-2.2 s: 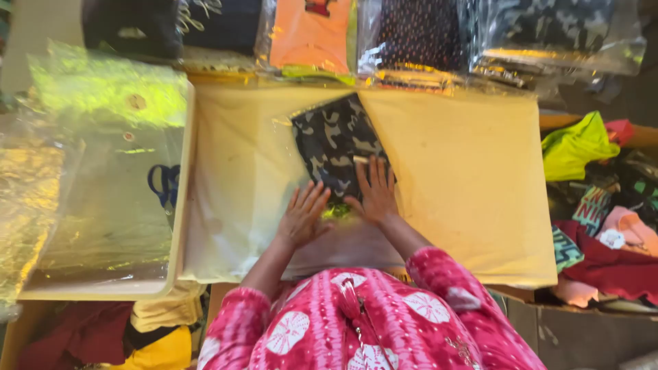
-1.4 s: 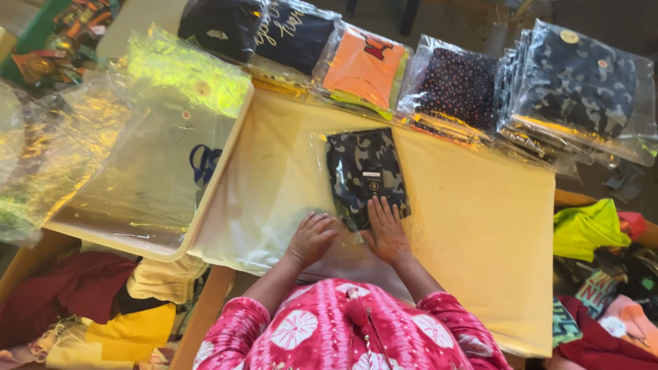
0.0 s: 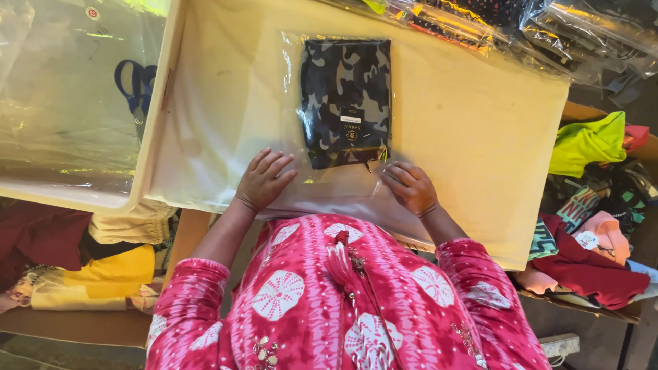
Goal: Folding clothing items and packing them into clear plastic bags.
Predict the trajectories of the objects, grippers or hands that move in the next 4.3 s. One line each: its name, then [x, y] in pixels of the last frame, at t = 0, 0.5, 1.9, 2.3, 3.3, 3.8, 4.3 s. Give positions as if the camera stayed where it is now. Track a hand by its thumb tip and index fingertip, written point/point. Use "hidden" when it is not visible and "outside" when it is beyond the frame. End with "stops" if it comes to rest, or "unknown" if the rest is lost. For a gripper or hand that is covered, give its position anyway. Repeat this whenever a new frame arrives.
camouflage garment in clear plastic bag: [347, 105] [342, 103] [339, 106] [340, 101] [341, 101] [342, 101] [338, 141]
left hand: [287, 175]/[295, 168] [325, 181]/[326, 149] [335, 166]/[323, 127] [331, 178]/[321, 131] [281, 186]/[288, 181] [282, 186]/[285, 181] [262, 173]/[259, 171]
right hand: [390, 184]/[383, 174] [388, 194]/[379, 188] [329, 173]/[340, 137] [328, 172]/[341, 132] [397, 187]/[388, 180] [394, 185]/[383, 175] [453, 173]/[446, 166]

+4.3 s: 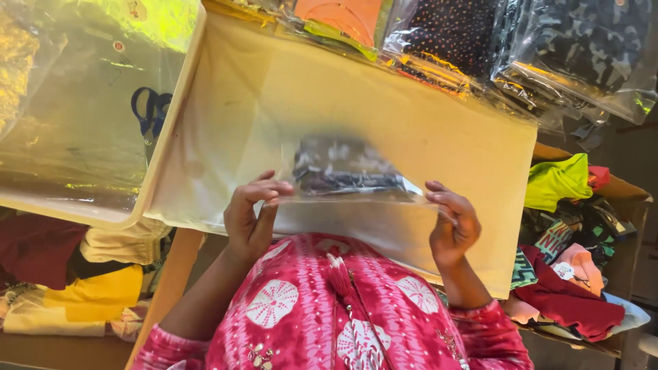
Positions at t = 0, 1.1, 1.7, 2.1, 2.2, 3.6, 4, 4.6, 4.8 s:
camouflage garment in clear plastic bag: [344, 173] [347, 216] [350, 219] [345, 217] [336, 223] [605, 29] [422, 99] [344, 157] [357, 153]
left hand: [276, 199]/[274, 196] [288, 223]/[281, 171] [298, 237]/[300, 208] [303, 224]/[297, 215] [306, 223]/[301, 213] [267, 189]/[253, 197] [296, 155]/[304, 142] [304, 149]/[298, 151] [318, 148]/[316, 142]
right hand: [446, 205]/[439, 198] [425, 209]/[417, 205] [423, 217]/[409, 214] [388, 235]/[387, 190] [365, 244]/[355, 199] [591, 60]/[603, 61] [437, 170]/[451, 156] [387, 198]/[386, 197] [395, 194]/[391, 192]

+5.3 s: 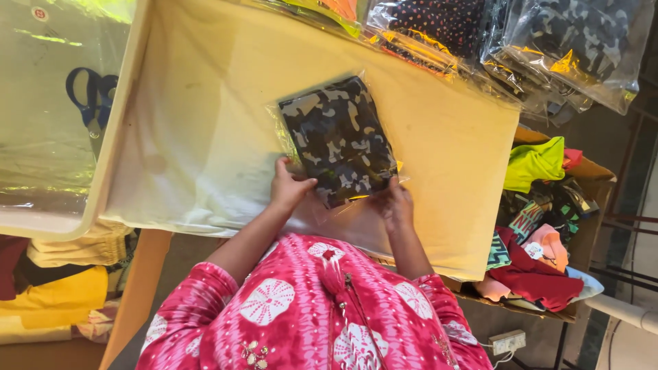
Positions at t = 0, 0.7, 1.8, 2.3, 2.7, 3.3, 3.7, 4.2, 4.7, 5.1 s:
camouflage garment in clear plastic bag: [337, 141] [324, 124] [324, 134] [325, 136] [321, 143] [319, 144] [322, 147] [324, 151] stops
left hand: [313, 178]/[287, 160] [282, 178]/[275, 160] [278, 198]/[275, 196] [276, 189]/[267, 187] [271, 194]/[264, 191] [269, 196]/[260, 194] [267, 197]/[255, 185] [270, 205]/[260, 192] [270, 197]/[266, 212] [276, 196]/[269, 193]
right hand: [392, 180]/[386, 184] [377, 175]/[376, 176] [373, 203]/[375, 200] [386, 197]/[388, 190] [390, 199]/[385, 188] [347, 193]/[368, 170] [384, 200]/[383, 201] [362, 198]/[378, 181] [370, 192]/[373, 196] [364, 193]/[370, 194]

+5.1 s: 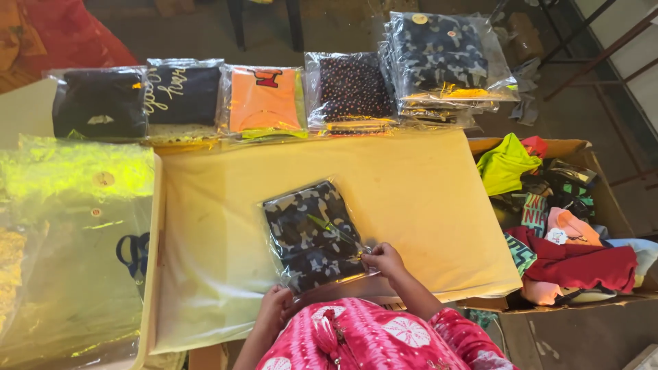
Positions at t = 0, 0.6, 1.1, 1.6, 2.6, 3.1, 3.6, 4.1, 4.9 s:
camouflage garment in clear plastic bag: [314, 236] [314, 240] [326, 226] [458, 31] [447, 45] [453, 40] [452, 56] stops
left hand: [290, 290]/[284, 290] [304, 283]/[301, 283] [311, 273]/[301, 261] [396, 95]/[386, 73] [399, 85]/[394, 86] [413, 102]/[410, 68] [397, 134]/[389, 109] [303, 288]/[286, 271] [295, 305]/[278, 285]
right hand: [363, 254]/[371, 253] [359, 243]/[361, 245] [360, 222]/[365, 214] [493, 69]/[497, 64] [484, 66]/[496, 55] [490, 71]/[505, 60] [520, 141]/[523, 139] [483, 213]/[482, 210] [494, 211]/[500, 203]

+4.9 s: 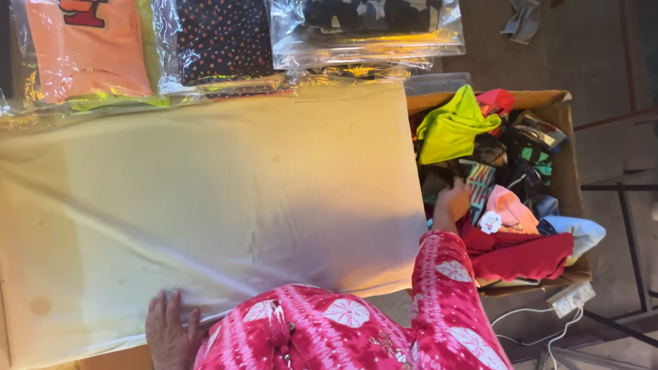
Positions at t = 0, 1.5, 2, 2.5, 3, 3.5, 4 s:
camouflage pants with tag: [444, 179] hidden hidden [260, 214] [262, 226] [225, 279] [226, 202]
left hand: [197, 311]/[175, 292] [203, 309]/[182, 289] [207, 307]/[154, 283] [133, 286]/[87, 266] [149, 249]/[133, 224] [5, 278]/outside [85, 266]/[51, 271]

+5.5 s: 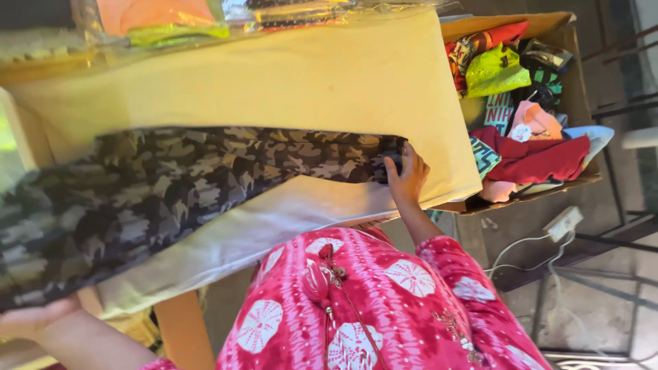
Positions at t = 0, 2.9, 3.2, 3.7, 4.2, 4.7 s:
camouflage pants with tag: [190, 190] [199, 194] [195, 192] [194, 189] [241, 175] [277, 158]
left hand: outside outside/[14, 263] outside outside [65, 236]/[46, 221] [130, 227]/[107, 226]
right hand: [386, 161]/[406, 144] [396, 123]/[409, 118] [398, 116]/[412, 109] [399, 97]/[397, 97] [467, 89]/[468, 88] [507, 78]/[504, 82]

